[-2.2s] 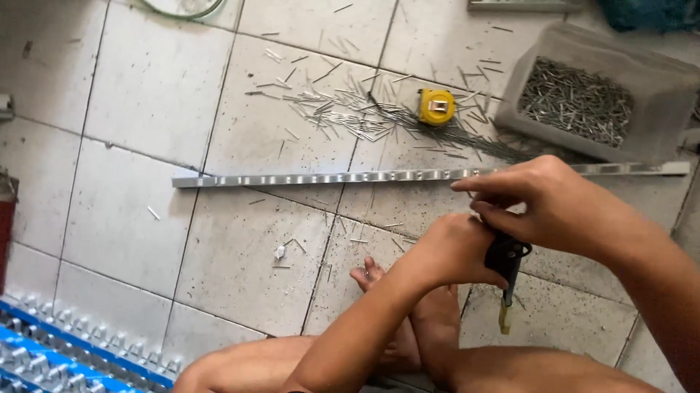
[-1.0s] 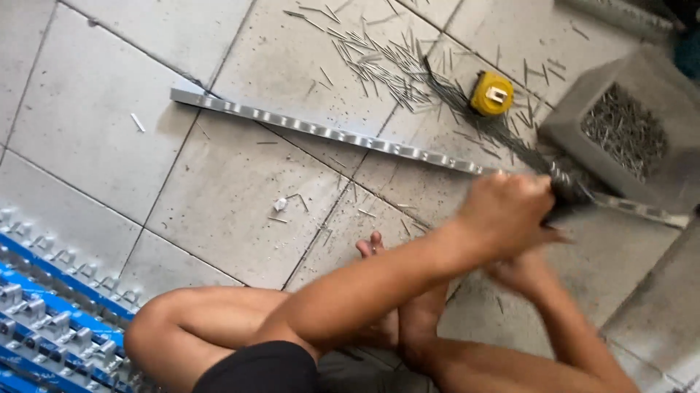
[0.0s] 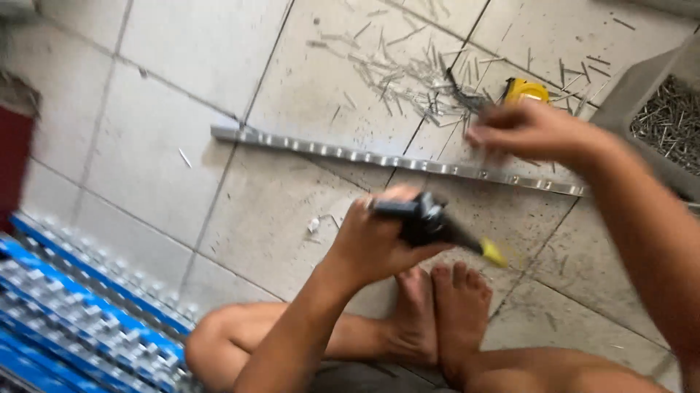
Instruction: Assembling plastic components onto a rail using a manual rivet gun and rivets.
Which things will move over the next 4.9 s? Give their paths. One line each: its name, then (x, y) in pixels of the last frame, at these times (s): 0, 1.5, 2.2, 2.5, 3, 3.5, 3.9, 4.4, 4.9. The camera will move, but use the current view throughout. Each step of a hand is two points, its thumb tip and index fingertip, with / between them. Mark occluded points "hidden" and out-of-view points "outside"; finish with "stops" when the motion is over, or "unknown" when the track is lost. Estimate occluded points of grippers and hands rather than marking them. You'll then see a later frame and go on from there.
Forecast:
black rivet gun with yellow grips: (437, 227) (506, 208) (499, 206) (502, 216) (509, 223) (523, 225) (524, 231) (561, 248) (594, 259)
long metal rail with hooks: (459, 171) (459, 171) (455, 157) (463, 161) (466, 163) (481, 160) (490, 160) (502, 159) (502, 159)
left hand: (450, 244)/(439, 205) (518, 195)/(511, 194) (487, 161)/(504, 186) (472, 160)/(500, 188) (483, 171)/(509, 194) (503, 172)/(527, 197) (533, 185)/(530, 203) (567, 283)/(564, 251) (602, 294)/(597, 247)
right hand: (474, 139)/(473, 147) (497, 286)/(490, 251) (497, 258)/(514, 258) (510, 277)/(520, 256) (505, 282)/(517, 267) (511, 281)/(524, 274) (517, 288)/(530, 280) outside outside

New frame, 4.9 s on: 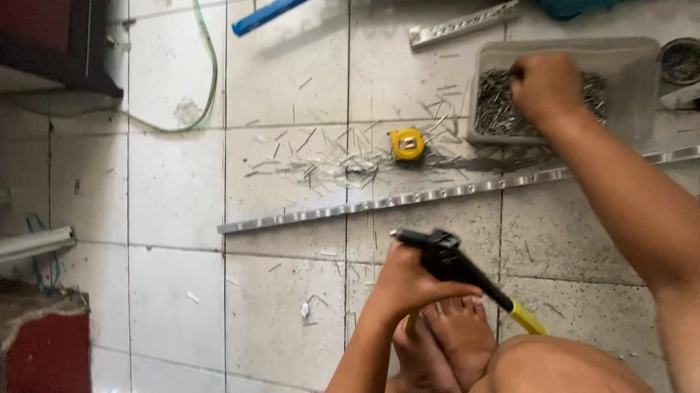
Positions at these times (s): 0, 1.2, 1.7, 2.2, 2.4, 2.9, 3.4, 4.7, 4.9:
black rivet gun with yellow grips: (459, 266) (420, 232) (406, 230) (420, 226) (427, 227) (418, 238) (428, 232) (469, 254) (461, 256)
long metal rail with hooks: (470, 189) (470, 189) (406, 196) (416, 185) (430, 192) (432, 197) (438, 198) (433, 195) (433, 195)
silver rivet: hidden hidden hidden hidden hidden hidden hidden (441, 151) (416, 219)
left hand: (475, 293)/(460, 254) (396, 205)/(400, 221) (356, 215)/(386, 220) (379, 208)/(411, 208) (384, 209)/(412, 211) (369, 226)/(405, 224) (380, 211)/(416, 218) (467, 279)/(449, 254) (451, 275)/(441, 248)
right hand: (518, 77)/(517, 70) (443, 291)/(440, 259) (440, 269)/(463, 244) (470, 278)/(474, 271) (461, 267)/(470, 263) (457, 279)/(461, 273) (459, 275)/(467, 264) (446, 167)/(438, 153) (425, 234)/(404, 209)

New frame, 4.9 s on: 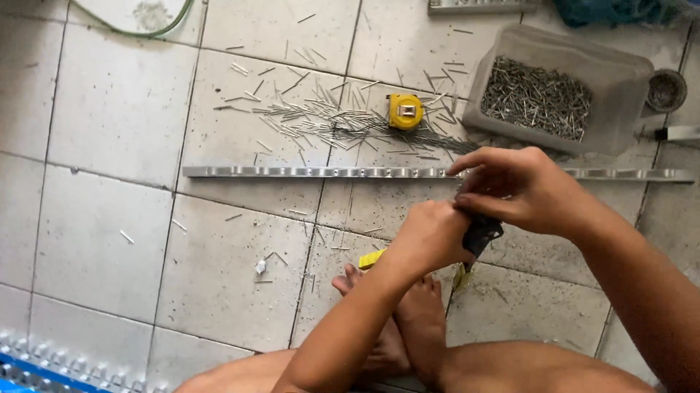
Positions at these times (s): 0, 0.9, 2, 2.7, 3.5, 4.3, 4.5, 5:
black rivet gun with yellow grips: (477, 238) (409, 216) (437, 205) (444, 207) (445, 206) (469, 221) (477, 216) (458, 234)
long metal rail with hooks: (440, 172) (440, 172) (441, 175) (442, 178) (454, 177) (482, 190) (485, 189) (451, 172)
left hand: (463, 254)/(459, 227) (399, 181)/(408, 204) (404, 169)/(431, 186) (406, 170)/(437, 185) (409, 175)/(442, 189) (439, 196)/(469, 204) (485, 224)/(474, 206) (476, 272)/(457, 237)
right hand: (465, 209)/(450, 180) (410, 263)/(418, 253) (442, 257)/(454, 254) (457, 263)/(469, 257) (457, 253)/(464, 243) (475, 270)/(487, 271) (504, 283)/(509, 271) (519, 79)/(517, 66)

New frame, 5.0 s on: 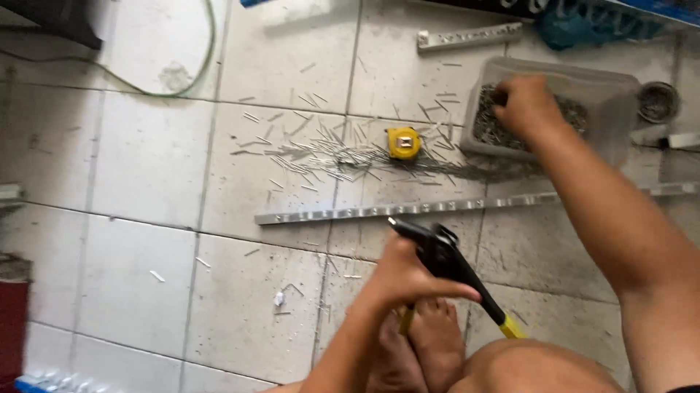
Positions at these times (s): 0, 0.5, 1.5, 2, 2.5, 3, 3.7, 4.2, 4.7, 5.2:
black rivet gun with yellow grips: (451, 262) (473, 256) (485, 262) (477, 266) (471, 261) (470, 260) (450, 222) (437, 239) (442, 228) (446, 231)
long metal rail with hooks: (498, 202) (498, 202) (498, 202) (498, 202) (498, 202) (498, 202) (498, 202) (498, 202) (448, 201) (463, 201)
left hand: (471, 297)/(451, 264) (495, 286)/(476, 260) (489, 289)/(469, 263) (471, 294)/(461, 266) (463, 289)/(455, 263) (456, 289)/(452, 261) (429, 201)/(429, 213) (421, 212)/(430, 222) (407, 202)/(432, 208) (412, 209)/(441, 218)
right hand: (501, 108)/(497, 97) (506, 126)/(508, 115) (451, 212)/(450, 213) (447, 225)/(441, 220) (447, 218)/(442, 214) (449, 215)/(440, 210) (509, 300)/(494, 274) (467, 295)/(465, 287) (467, 274)/(474, 272) (465, 279)/(476, 281)

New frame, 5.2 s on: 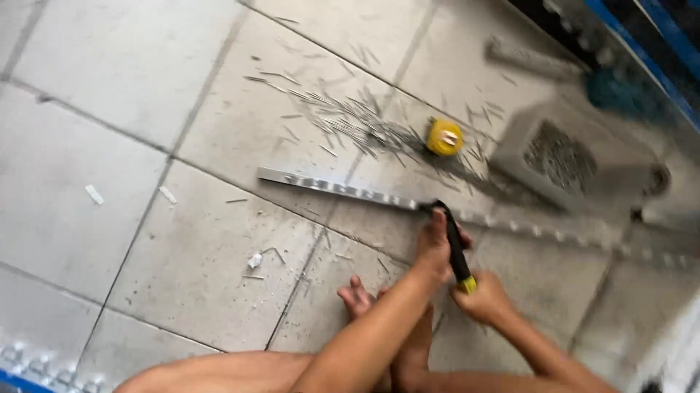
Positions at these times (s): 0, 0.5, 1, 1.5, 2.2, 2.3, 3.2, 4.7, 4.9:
black rivet gun with yellow grips: (455, 245) (453, 252) (467, 257) (481, 258) (492, 305) (495, 308) (498, 297) (461, 239) (467, 235)
long metal rail with hooks: (487, 222) (501, 221) (508, 227) (532, 236) (538, 234) (538, 230) (575, 220) (503, 223) (507, 225)
left hand: (435, 215)/(455, 230) (434, 213)/(457, 237) (444, 217)/(468, 239) (499, 252)/(483, 242) (496, 333)/(487, 306) (503, 336)/(494, 308) (490, 310)/(479, 291) (433, 205)/(458, 220) (454, 205)/(468, 215)
right hand: (457, 294)/(465, 297) (450, 302)/(456, 298) (465, 305)/(470, 298) (497, 322)/(493, 306) (491, 230)/(500, 210) (493, 230)/(502, 209) (510, 235)/(504, 229) (475, 293)/(491, 276) (471, 285)/(481, 290)

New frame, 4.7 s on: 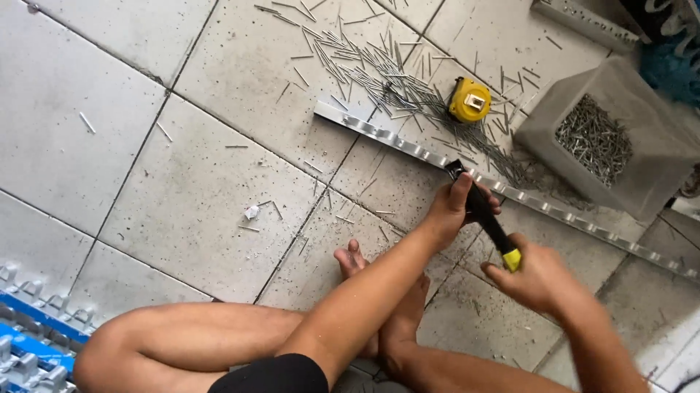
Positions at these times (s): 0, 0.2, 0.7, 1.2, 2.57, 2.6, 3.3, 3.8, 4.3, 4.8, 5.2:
black rivet gun with yellow grips: (485, 215) (490, 212) (484, 219) (493, 218) (520, 243) (523, 251) (525, 264) (508, 266) (489, 218) stops
silver rivet: hidden hidden hidden hidden hidden hidden (576, 178) (519, 207) hidden hidden hidden
left hand: (465, 175)/(486, 195) (486, 178)/(495, 192) (471, 183)/(488, 201) (477, 181)/(498, 203) (533, 283)/(523, 250) (533, 294)/(523, 262) (524, 295)/(514, 261) (492, 283)/(493, 251) (509, 191)/(498, 206) (494, 176)/(495, 200) (490, 182)/(492, 196)
right hand: (487, 271)/(505, 256) (482, 263)/(491, 269) (473, 271)/(479, 275) (479, 271)/(491, 267) (585, 127)/(589, 111) (581, 124)/(587, 105) (558, 204)/(573, 182) (523, 223)/(506, 195) (472, 287)/(472, 254) (488, 284)/(489, 269) (501, 281)/(500, 265)

